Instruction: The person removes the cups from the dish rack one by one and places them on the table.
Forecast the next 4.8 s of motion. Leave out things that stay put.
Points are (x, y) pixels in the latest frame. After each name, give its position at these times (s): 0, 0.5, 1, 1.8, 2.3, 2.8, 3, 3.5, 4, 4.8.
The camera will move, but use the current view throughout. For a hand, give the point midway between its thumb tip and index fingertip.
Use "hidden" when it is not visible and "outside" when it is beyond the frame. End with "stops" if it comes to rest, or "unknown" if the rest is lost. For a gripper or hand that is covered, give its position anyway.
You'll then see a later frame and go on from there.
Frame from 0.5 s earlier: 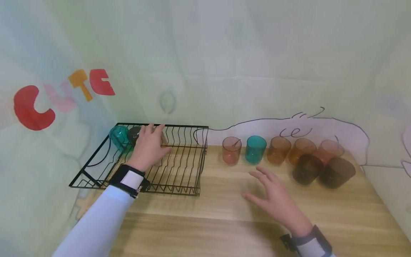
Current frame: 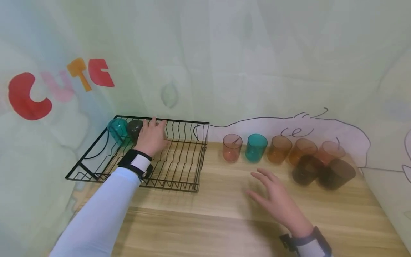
translucent pink cup: (157, 135) (157, 135) (160, 138) (186, 127) (208, 132) (233, 145) (240, 150) (244, 159) (248, 161) (249, 164)
left hand: (160, 131) (158, 133) (157, 136) (175, 125) (196, 132) (218, 147) (225, 152) (232, 161) (235, 166) (238, 171)

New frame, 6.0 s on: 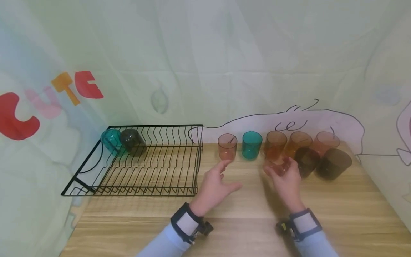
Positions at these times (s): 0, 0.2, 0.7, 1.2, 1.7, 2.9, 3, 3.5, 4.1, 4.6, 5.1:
translucent dark gray cup: (132, 141) (132, 141) (132, 141) (132, 141) (132, 141) (132, 141) (132, 141) (132, 140) (132, 142) (131, 146) (143, 141)
left hand: (229, 170) (229, 170) (229, 171) (205, 153) (155, 131) (139, 134) (139, 134) (136, 138) (133, 140) (130, 144) (141, 139)
right hand: (267, 161) (269, 160) (270, 159) (275, 163) (260, 161) (231, 176) (232, 176) (231, 176) (232, 176) (236, 174) (238, 171)

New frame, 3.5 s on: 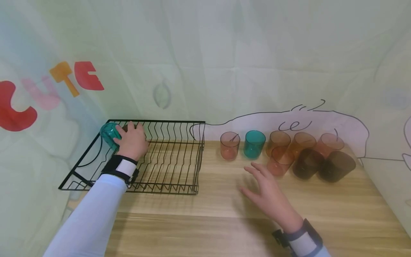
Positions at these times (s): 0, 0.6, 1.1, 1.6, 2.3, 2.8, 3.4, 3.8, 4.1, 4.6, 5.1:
translucent dark gray cup: (133, 136) (133, 138) (133, 142) (146, 138) (176, 128) (200, 139) (226, 147) (233, 153) (237, 156) (237, 159) (238, 162)
left hand: (136, 134) (133, 136) (131, 140) (142, 134) (166, 126) (189, 138) (211, 151) (217, 159) (220, 162) (222, 162) (225, 167)
right hand: (234, 176) (235, 176) (239, 174) (241, 171) (242, 169) (242, 168) (241, 166) (242, 162) (243, 159) stops

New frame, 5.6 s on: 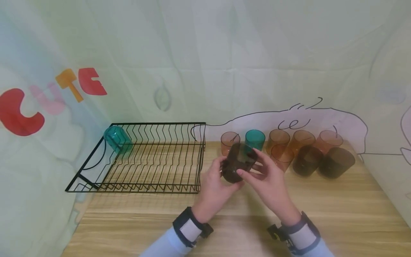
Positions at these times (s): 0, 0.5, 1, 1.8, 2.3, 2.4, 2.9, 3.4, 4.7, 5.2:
translucent dark gray cup: (239, 163) (239, 165) (245, 161) (254, 160) stops
left hand: (229, 169) (229, 170) (225, 168) (225, 170) (223, 167) (220, 163) (174, 141) (135, 132) (121, 128) (122, 132)
right hand: (238, 159) (236, 161) (240, 160) (247, 157) (249, 156) (249, 156) (252, 162) (249, 162) (233, 180) (232, 179)

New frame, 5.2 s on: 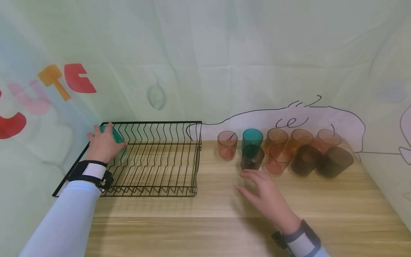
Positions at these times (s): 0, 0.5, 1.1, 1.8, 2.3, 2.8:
translucent teal cup: (113, 138) (114, 139) (116, 147) (124, 138) (150, 130) (170, 132)
left hand: (113, 132) (111, 133) (111, 139) (120, 131) (142, 125) (160, 132)
right hand: (231, 180) (231, 179) (237, 175) (237, 174) (238, 173) (239, 171)

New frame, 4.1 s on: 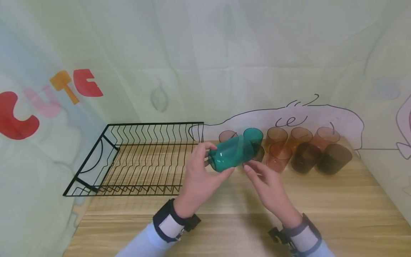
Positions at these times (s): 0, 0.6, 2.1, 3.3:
translucent teal cup: (232, 153) (234, 158) (233, 163) (227, 163)
left hand: (217, 159) (221, 159) (224, 167) (211, 165)
right hand: (237, 163) (237, 163) (231, 162) (223, 162)

